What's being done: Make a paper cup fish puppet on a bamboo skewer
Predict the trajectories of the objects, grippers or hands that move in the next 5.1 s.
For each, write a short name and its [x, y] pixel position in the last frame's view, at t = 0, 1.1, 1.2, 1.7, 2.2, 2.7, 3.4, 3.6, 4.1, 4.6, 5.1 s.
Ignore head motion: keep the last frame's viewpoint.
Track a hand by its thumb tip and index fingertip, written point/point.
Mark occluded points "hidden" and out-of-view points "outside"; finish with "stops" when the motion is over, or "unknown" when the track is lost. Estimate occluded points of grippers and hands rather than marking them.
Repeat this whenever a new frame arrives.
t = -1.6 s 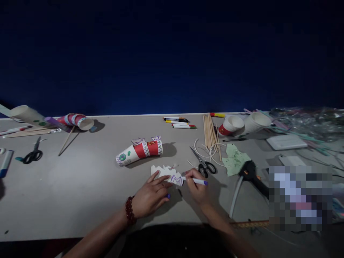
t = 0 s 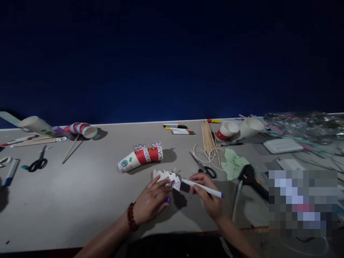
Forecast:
white marker with purple end: [203, 188] [197, 212] [199, 211] [188, 162] [184, 157] stops
purple marker cap: [168, 200] [174, 208] [175, 208] [185, 151] [184, 147] stops
jagged white and red paper cup scrap: [167, 178] [165, 178] [165, 178] [167, 179] [173, 180] [177, 173] [177, 169] [175, 167] [172, 164] [169, 160] [167, 158]
large black-handled scissors: [203, 167] [203, 167] [203, 167] [203, 167] [203, 167] [203, 167] [203, 167] [204, 170] [203, 172] [194, 183] [182, 184]
left hand: [168, 202]/[172, 199] [176, 216]/[178, 201] [179, 214]/[181, 199] [156, 179]/[152, 178] [160, 178]/[159, 184] [175, 168]/[175, 172] [176, 166]/[173, 172] [173, 162]/[170, 170] [172, 161]/[170, 166] [169, 159]/[169, 166] [165, 159]/[169, 160]
right hand: [193, 183]/[190, 182] [185, 202]/[167, 199] [187, 201]/[168, 200] [188, 157]/[182, 155] [189, 173]/[187, 175] [187, 171]/[189, 177] [194, 165]/[192, 170] [207, 170]/[208, 170] [212, 174]/[213, 174] [199, 184]/[190, 185] [184, 187]/[179, 189]

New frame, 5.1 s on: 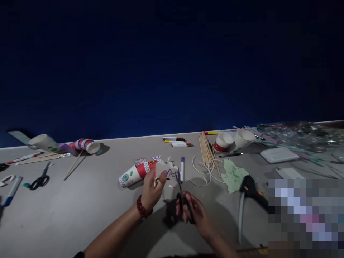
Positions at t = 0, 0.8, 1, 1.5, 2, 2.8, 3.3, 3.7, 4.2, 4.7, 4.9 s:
large black-handled scissors: [182, 197] [183, 196] [183, 195] [185, 195] [186, 195] [186, 196] [188, 198] [188, 205] stops
left hand: [165, 172]/[168, 172] [166, 172]/[170, 170] [165, 171]/[169, 171] [167, 174]/[167, 172] [169, 173]/[173, 170] [169, 173]/[172, 171] [167, 171]/[168, 178] [166, 169]/[160, 180] [167, 171]/[163, 179] [168, 171]/[165, 179] [168, 172]/[166, 180]
right hand: [184, 200]/[180, 203] [182, 197]/[182, 202] [183, 198]/[182, 203] [184, 198]/[184, 206] [184, 198]/[186, 204] [185, 200]/[187, 206] [187, 206]/[189, 210] [185, 211]/[192, 214] [184, 213]/[194, 214] [184, 217]/[197, 216] [185, 216]/[198, 215]

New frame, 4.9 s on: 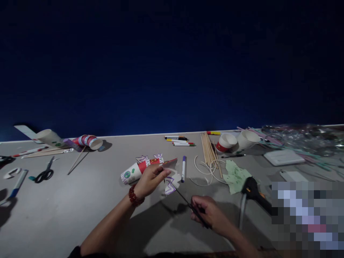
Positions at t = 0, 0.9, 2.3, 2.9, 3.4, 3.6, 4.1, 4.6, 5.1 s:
jagged white and red paper cup scrap: [173, 173] [168, 170] [169, 171] [168, 168] [174, 160] [180, 164] [183, 171] [187, 173] [189, 175]
large black-handled scissors: [190, 206] [192, 199] [190, 196] [191, 199] [192, 195] [192, 199] stops
left hand: [171, 170]/[168, 179] [172, 171]/[171, 182] [172, 173]/[175, 180] [169, 170]/[166, 180] [175, 174]/[175, 184] [172, 174]/[171, 183] [174, 177]/[167, 185] [175, 178]/[173, 188] [175, 179]/[172, 189]
right hand: [186, 215]/[199, 214] [190, 208]/[193, 208] [191, 205]/[192, 209] [192, 208]/[197, 210] [190, 203]/[194, 206] [192, 208]/[196, 209] [189, 207]/[198, 208] [189, 208]/[199, 207] [190, 208]/[201, 206]

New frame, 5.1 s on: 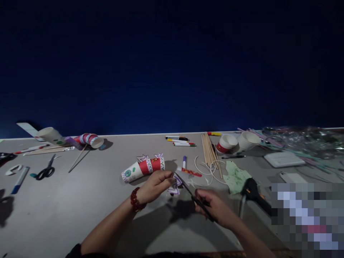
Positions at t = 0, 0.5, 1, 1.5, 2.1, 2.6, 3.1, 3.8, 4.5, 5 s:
jagged white and red paper cup scrap: [190, 174] [192, 178] [193, 182] [197, 185] stops
small paper fin with purple zigzags: hidden hidden hidden [178, 181] [173, 186] [174, 186] [175, 187] [174, 188] [171, 198] [172, 197]
large black-handled scissors: [195, 198] [197, 197] [198, 197] [206, 188] [205, 180] stops
left hand: [176, 178]/[173, 188] [177, 179]/[174, 189] [177, 178]/[169, 187] [180, 175]/[176, 178] [173, 181]/[167, 182] [172, 184]/[167, 184] [173, 187]/[169, 184] [172, 189]/[169, 190] [166, 197]/[167, 200] [167, 197]/[167, 199]
right hand: [190, 207]/[201, 206] [193, 206]/[207, 205] [194, 205]/[208, 204] [203, 190]/[211, 195] [209, 186]/[211, 187] [194, 184]/[193, 187] [179, 189]/[179, 193] [178, 189]/[178, 191] [178, 199]/[173, 199] [178, 198]/[174, 199]

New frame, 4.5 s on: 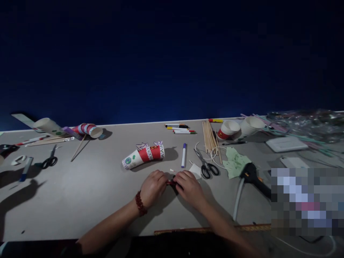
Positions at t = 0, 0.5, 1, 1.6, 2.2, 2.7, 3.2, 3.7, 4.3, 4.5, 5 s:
small paper fin with purple zigzags: [171, 182] [172, 181] [171, 179] [172, 179] [173, 177] [172, 177] [172, 174] stops
left hand: [166, 181]/[167, 184] [167, 181]/[168, 184] [168, 179]/[168, 181] [169, 179]/[168, 181] [169, 178]/[167, 178] [169, 178]/[168, 174] [169, 176]/[169, 174] [170, 171]/[167, 174] [171, 172]/[168, 175] stops
right hand: [178, 183]/[173, 183] [178, 182]/[174, 183] [175, 180]/[174, 182] [175, 181]/[174, 182] [176, 178]/[176, 180] [176, 177]/[177, 178] [176, 177]/[174, 178] [175, 173]/[173, 169] [174, 170]/[176, 174] stops

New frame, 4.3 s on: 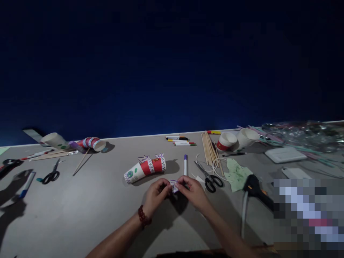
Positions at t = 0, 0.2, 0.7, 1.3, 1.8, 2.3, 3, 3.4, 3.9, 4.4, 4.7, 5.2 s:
small paper fin with purple zigzags: [174, 186] [174, 185] [174, 187] [174, 187] [169, 188] [170, 178] [182, 174] [181, 173] [182, 174] [181, 175] [181, 175] [184, 170]
large black-handled scissors: [209, 178] [209, 178] [209, 178] [209, 178] [210, 179] [221, 182] [197, 189] [197, 190] [198, 191] [199, 191] [200, 191] [212, 185]
left hand: [172, 185]/[170, 189] [172, 185]/[171, 189] [172, 186]/[170, 191] [172, 186]/[171, 190] [169, 183]/[166, 187] [171, 173]/[168, 179] [183, 167]/[179, 174] [183, 167]/[179, 174] [183, 168]/[179, 175] [184, 168]/[179, 175] [184, 169]/[178, 176] [184, 165]/[180, 168]
right hand: [176, 183]/[177, 187] [176, 183]/[177, 187] [175, 184]/[178, 188] [175, 185]/[177, 190] [216, 180]/[218, 182] [221, 182]/[220, 183] [201, 199]/[198, 196] [196, 197]/[197, 196] [198, 198]/[199, 198] [201, 200]/[203, 199] [199, 200]/[205, 200] [206, 188]/[216, 192]

